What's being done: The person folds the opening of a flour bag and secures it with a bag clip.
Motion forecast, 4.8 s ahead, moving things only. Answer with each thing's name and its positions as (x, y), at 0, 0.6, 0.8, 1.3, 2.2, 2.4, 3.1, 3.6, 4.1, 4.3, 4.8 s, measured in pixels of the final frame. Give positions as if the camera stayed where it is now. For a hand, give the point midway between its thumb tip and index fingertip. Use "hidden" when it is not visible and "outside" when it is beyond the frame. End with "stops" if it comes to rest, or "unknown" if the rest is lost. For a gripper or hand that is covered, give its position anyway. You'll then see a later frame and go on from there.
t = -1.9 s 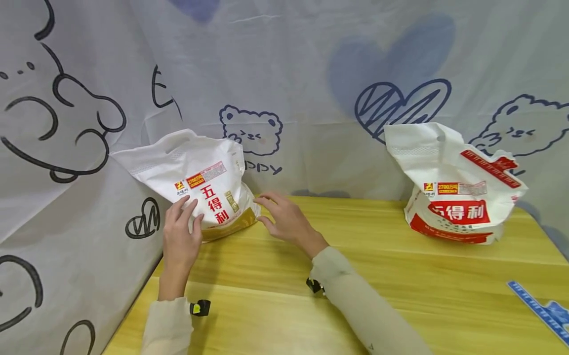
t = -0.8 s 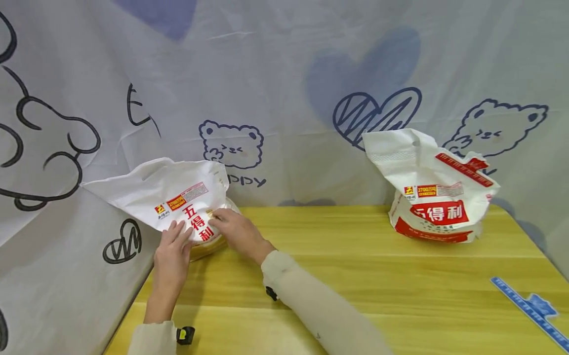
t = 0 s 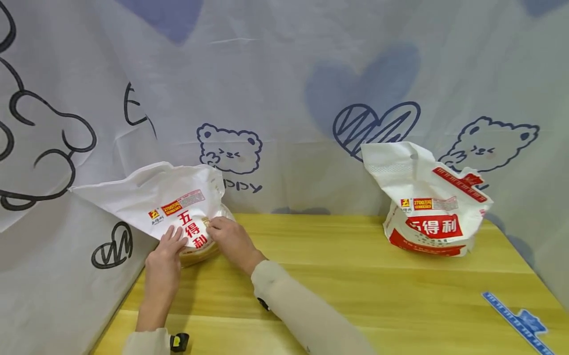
white and gold flour bag: (173, 208) (175, 210) (177, 212) (199, 216) (239, 220) (248, 221) (287, 230) (308, 236) (321, 240) (322, 239) (320, 233)
left hand: (188, 237) (189, 238) (190, 240) (206, 242) (241, 247) (250, 249) (280, 261) (298, 267) (310, 271) stops
right hand: (213, 228) (217, 230) (218, 231) (234, 238) (270, 246) (279, 248) (315, 264) (332, 272) (344, 277) stops

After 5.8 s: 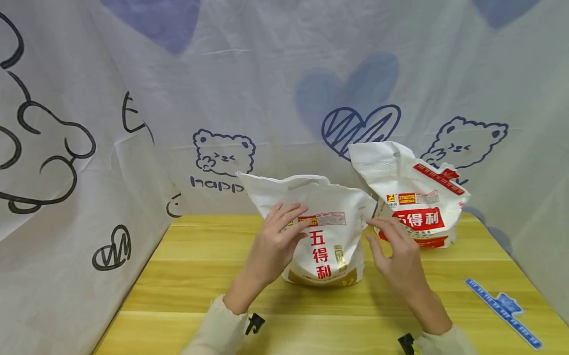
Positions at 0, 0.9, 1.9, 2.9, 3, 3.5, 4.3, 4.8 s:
left hand: (305, 226) (318, 187) (313, 185) stops
right hand: (360, 228) (360, 212) (363, 213) (354, 214) (354, 214) (357, 216) (369, 223) (389, 236)

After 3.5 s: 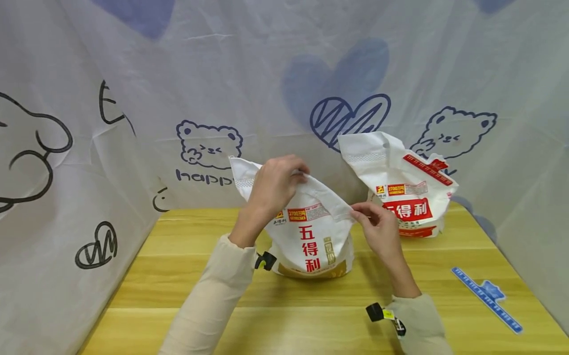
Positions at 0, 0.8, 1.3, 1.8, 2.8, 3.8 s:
blue bag clip: (487, 297) (487, 297) (487, 297) (487, 297) (487, 297) (477, 291)
right hand: (346, 209) (358, 217) (378, 229) (402, 240) (447, 259) (467, 282)

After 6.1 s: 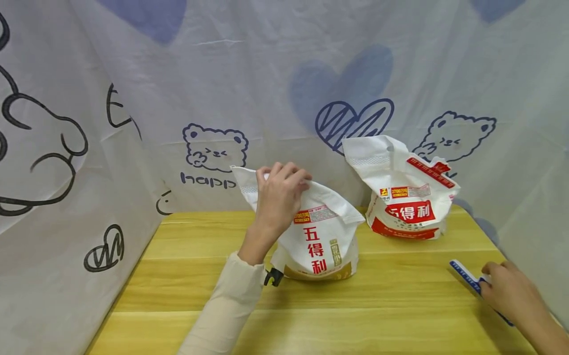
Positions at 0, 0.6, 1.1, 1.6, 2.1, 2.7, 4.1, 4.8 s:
blue bag clip: hidden (463, 262) (448, 248) (433, 237) (413, 222) (394, 206) (346, 198) (333, 203)

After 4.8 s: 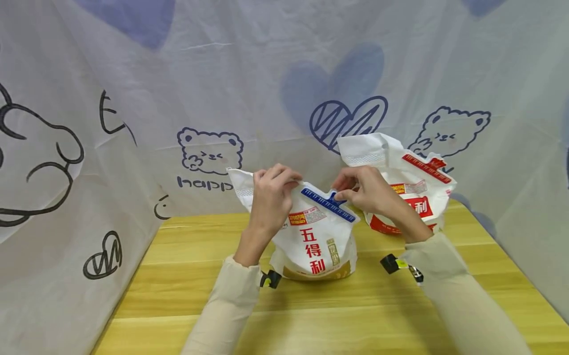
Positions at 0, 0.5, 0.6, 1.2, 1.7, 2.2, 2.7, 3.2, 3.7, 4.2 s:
white and gold flour bag: (307, 225) (306, 224) (306, 225) (306, 225) (305, 224) (305, 224) (305, 224) (305, 224) (302, 221) (301, 209)
left hand: (297, 180) (298, 179) (298, 179) (297, 180) (297, 183) (285, 201) (291, 236) (300, 253) (299, 248) (300, 236)
right hand: (332, 193) (330, 194) (329, 194) (328, 192) (331, 193) (344, 209) (343, 238) (328, 258) (323, 251) (322, 237)

